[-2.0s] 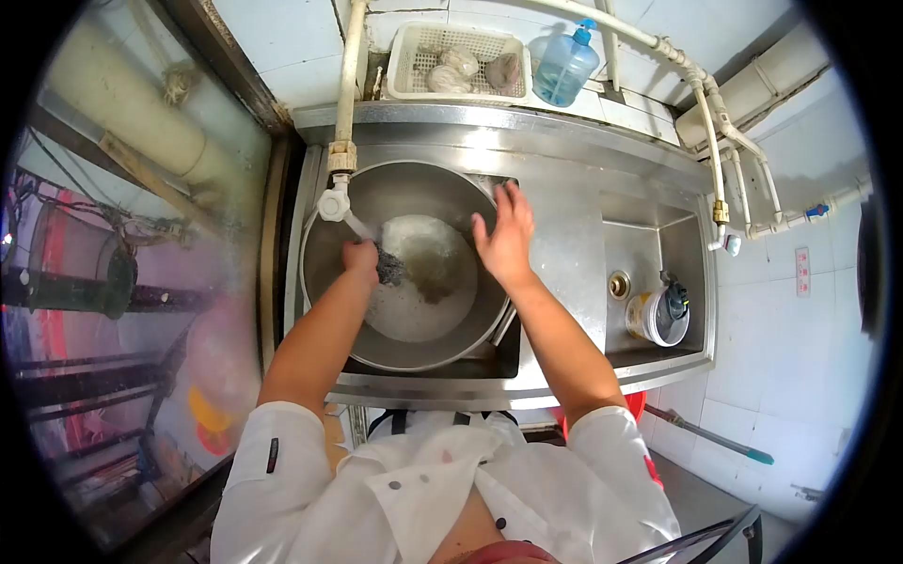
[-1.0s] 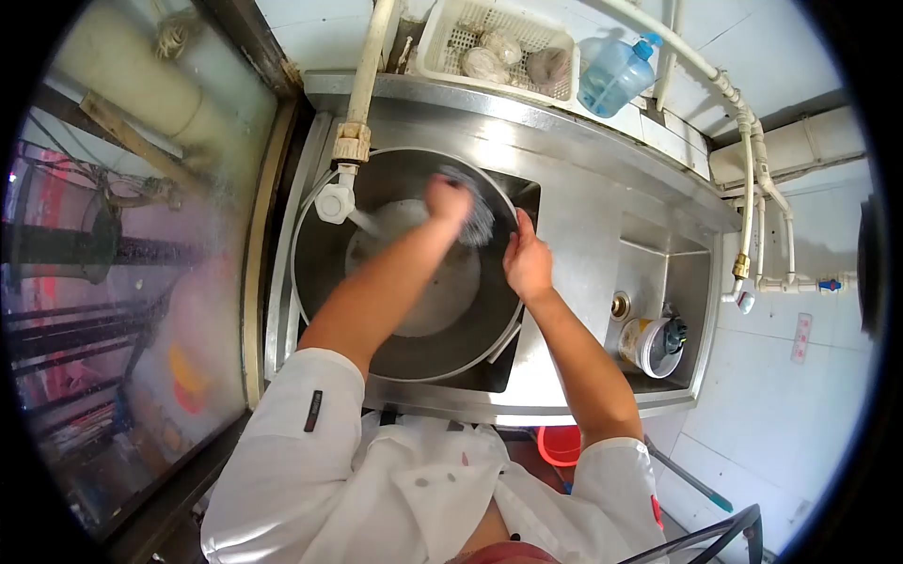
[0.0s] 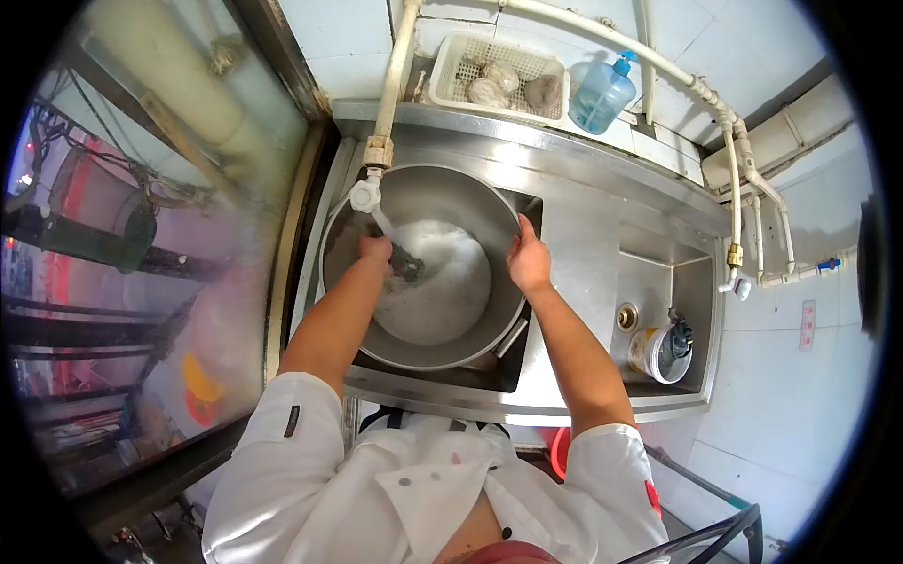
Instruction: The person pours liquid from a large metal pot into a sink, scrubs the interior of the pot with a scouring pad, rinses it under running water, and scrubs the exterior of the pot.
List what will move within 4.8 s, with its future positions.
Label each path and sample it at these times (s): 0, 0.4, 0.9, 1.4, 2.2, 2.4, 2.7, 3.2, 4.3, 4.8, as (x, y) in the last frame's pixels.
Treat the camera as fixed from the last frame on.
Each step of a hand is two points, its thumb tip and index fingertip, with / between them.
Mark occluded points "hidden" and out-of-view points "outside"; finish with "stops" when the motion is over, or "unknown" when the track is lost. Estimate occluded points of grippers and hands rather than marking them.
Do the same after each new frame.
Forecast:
large stainless steel pot: (423, 268) (423, 264) (425, 264) (425, 265) (431, 265) (430, 265) (426, 263) (424, 261) (451, 292) (487, 298)
dark steel wool scouring pad: (404, 264) (451, 233) (542, 93) stops
left hand: (386, 241)/(384, 238) (448, 201)/(448, 198) (448, 200)/(448, 201) (368, 192)/(385, 195) (405, 244)/(404, 220) (373, 189)/(387, 210) (367, 162)/(363, 201) (379, 214)/(362, 196) (347, 291)/(343, 292) (372, 318)/(365, 318)
right hand: (517, 239)/(522, 216) (519, 239)/(524, 220) (522, 238)/(523, 233) (517, 243)/(521, 237) (494, 328)/(511, 324) (492, 329)/(506, 324) (492, 329)/(506, 325) (490, 329)/(513, 327) (535, 354)/(539, 332) (604, 372)/(598, 347)

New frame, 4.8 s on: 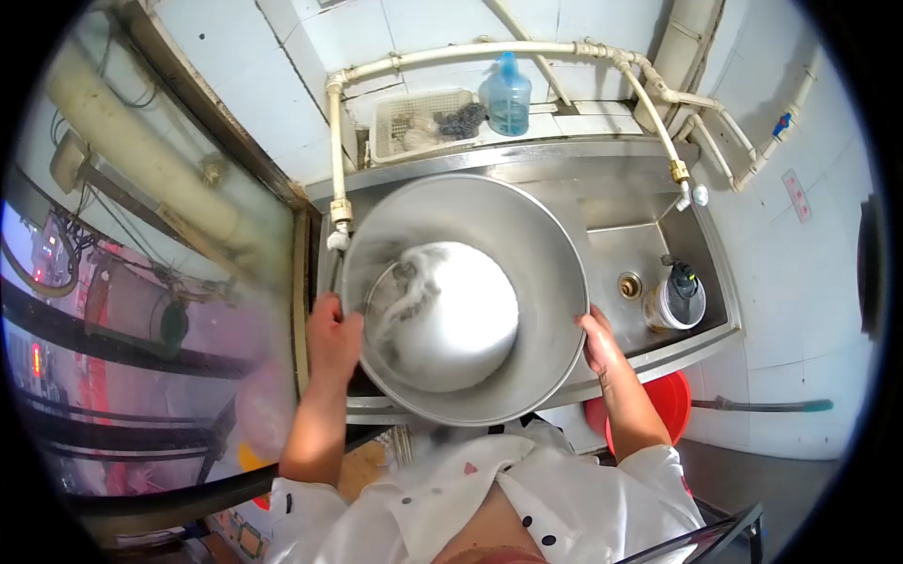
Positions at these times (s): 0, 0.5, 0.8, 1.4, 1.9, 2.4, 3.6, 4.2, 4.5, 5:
large stainless steel pot: (466, 299) (549, 288) (573, 280) (526, 268) (464, 276) (451, 273) (405, 280) stops
left hand: (353, 316)/(347, 318) (361, 284)/(371, 272) (422, 303)/(429, 289) (438, 323)/(441, 325) (390, 355)/(395, 354) (383, 356)/(388, 357) (373, 357)/(378, 359) (378, 349)/(386, 347) stops
right hand: (578, 318)/(573, 303) (716, 288)/(691, 266) (779, 243)/(736, 227) (586, 198)/(594, 167) (478, 189)/(493, 161) (451, 201)/(470, 172) (345, 239)/(361, 227) (340, 242)/(356, 229) (340, 243)/(356, 231) (350, 242)/(358, 224)

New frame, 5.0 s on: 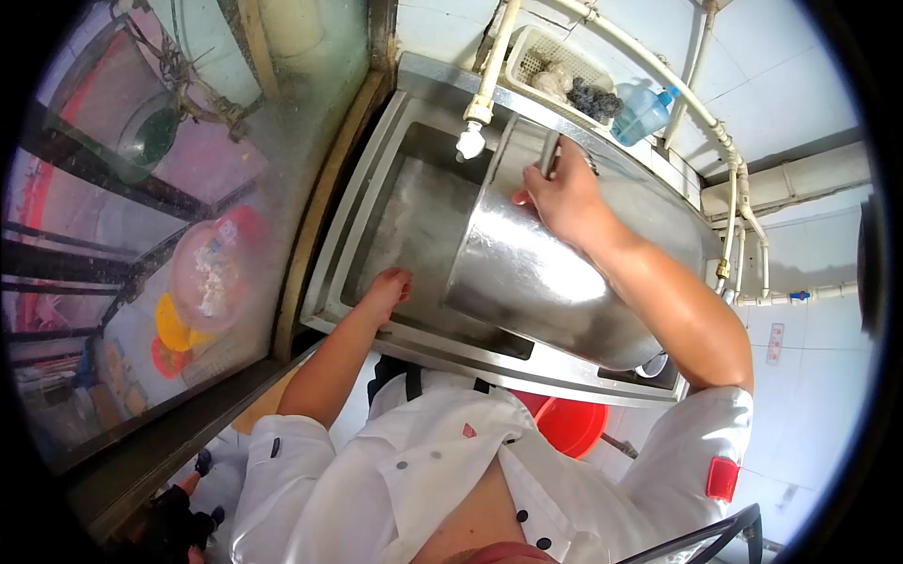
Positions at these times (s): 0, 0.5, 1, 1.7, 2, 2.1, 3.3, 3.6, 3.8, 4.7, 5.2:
large stainless steel pot: (567, 245) (586, 250) (609, 257) (573, 227) (552, 210) (551, 210) (573, 200) (582, 208) (583, 211) stops
left hand: (410, 273)/(411, 276) (478, 174)/(468, 129) (482, 134)/(467, 157) (464, 119)/(483, 129) (467, 121)/(486, 132) (469, 121)/(486, 131) (478, 140)/(477, 184) (477, 160)/(476, 191) (474, 160)/(473, 195) (486, 136)/(490, 147) (486, 133)/(495, 145)
right hand: (528, 167)/(537, 152) (672, 237)/(679, 200) (698, 257)/(706, 218) (665, 229)/(673, 191) (626, 201)/(637, 169) (619, 195)/(631, 165) (549, 168)/(568, 143) (546, 170)/(565, 145) (545, 172)/(563, 147) (544, 161)/(557, 145) (541, 156)/(555, 144)

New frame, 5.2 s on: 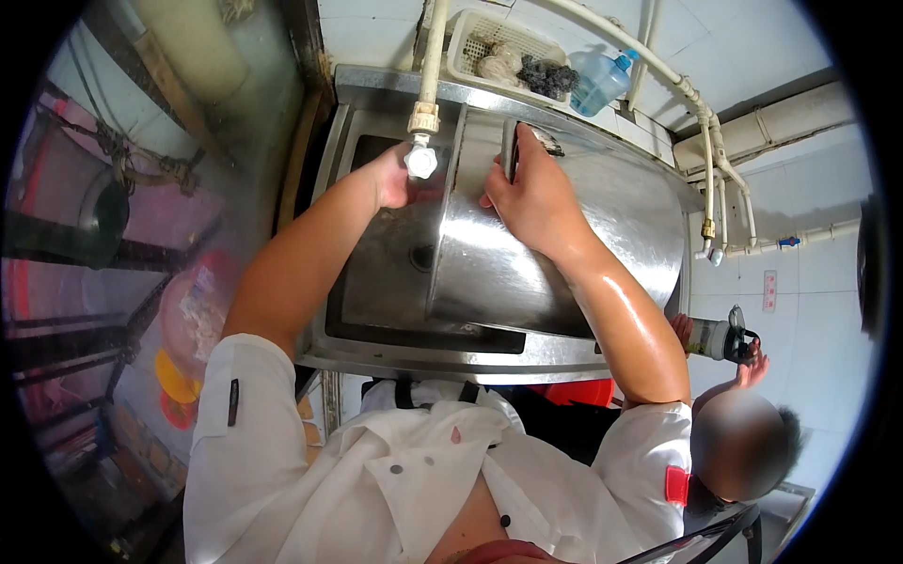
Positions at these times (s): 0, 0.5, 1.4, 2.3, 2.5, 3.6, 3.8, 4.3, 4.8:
large stainless steel pot: (553, 228) (546, 225) (523, 218) (559, 221) (561, 219) (528, 194) (534, 198) (546, 210) (544, 216)
left hand: (435, 143)/(446, 154) (431, 142)/(442, 156) (427, 140)/(437, 158) (420, 154)/(431, 181) (417, 143)/(436, 169) (421, 140)/(444, 155) (420, 139)/(436, 153) (427, 142)/(439, 154) (426, 137)/(444, 156)
right hand: (495, 170)/(509, 151) (485, 153)/(499, 147) (521, 157)/(528, 135) (681, 230)/(692, 192) (679, 228)/(687, 192) (548, 156)/(566, 127) (534, 154)/(555, 126) (548, 164)/(568, 134) (537, 169)/(554, 139)

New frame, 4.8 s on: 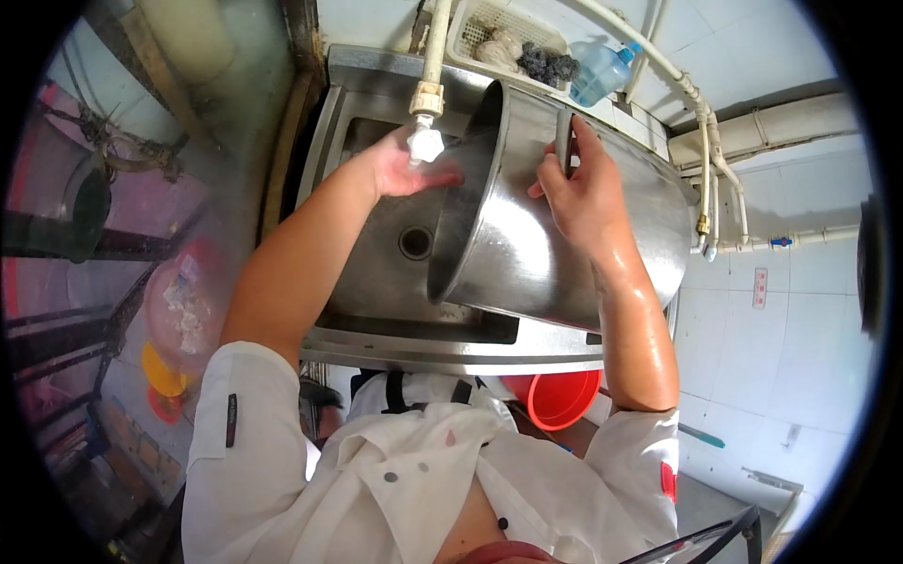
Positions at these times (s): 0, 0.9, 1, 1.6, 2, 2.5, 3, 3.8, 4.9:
large stainless steel pot: (553, 207) (552, 206) (558, 208) (636, 249) (661, 279) (680, 308) (649, 291) (568, 247) (643, 295)
left hand: (425, 120)/(443, 141) (418, 127)/(428, 148) (416, 125)/(429, 145) (493, 178)/(473, 151) (548, 216)/(523, 209) (615, 261)/(605, 254) (500, 283)/(483, 288) (460, 272)/(447, 263) (616, 327)/(625, 264)
right hand: (549, 159)/(565, 128) (576, 144)/(582, 124) (600, 154)/(604, 129) (747, 292)/(752, 261) (748, 334)/(753, 311) (729, 346)/(734, 324) (719, 302)/(720, 264) (508, 264)/(541, 201) (666, 323)/(668, 302)

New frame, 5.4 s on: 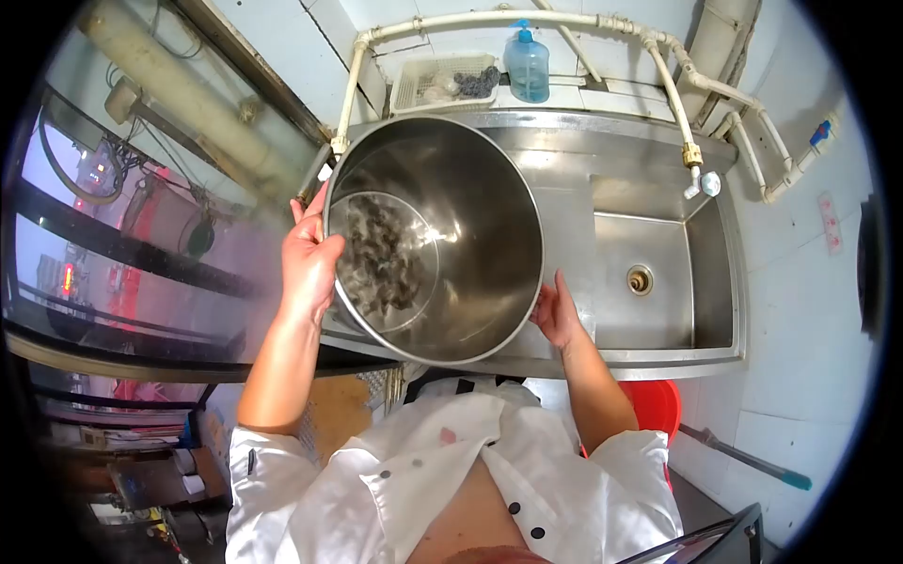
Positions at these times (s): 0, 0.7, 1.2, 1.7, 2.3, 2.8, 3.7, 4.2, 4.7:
large stainless steel pot: (432, 241) (400, 262) (368, 266) (349, 273) (361, 265) (369, 240) (395, 239) stops
left hand: (342, 240)/(334, 248) (354, 276)/(352, 281) (372, 292)/(370, 292) (376, 289)/(370, 286) (370, 289)/(366, 288) (394, 289)/(388, 294) (389, 304)/(390, 295) (337, 181)/(360, 187) (343, 165)/(366, 169)
right hand: (554, 276)/(525, 278) (479, 284)/(500, 287) (307, 179)/(317, 157) (330, 189)/(343, 174) (372, 196)/(396, 197) (365, 213)/(359, 198) (444, 274)/(450, 262) (311, 170)/(346, 175) (324, 182)/(337, 169)

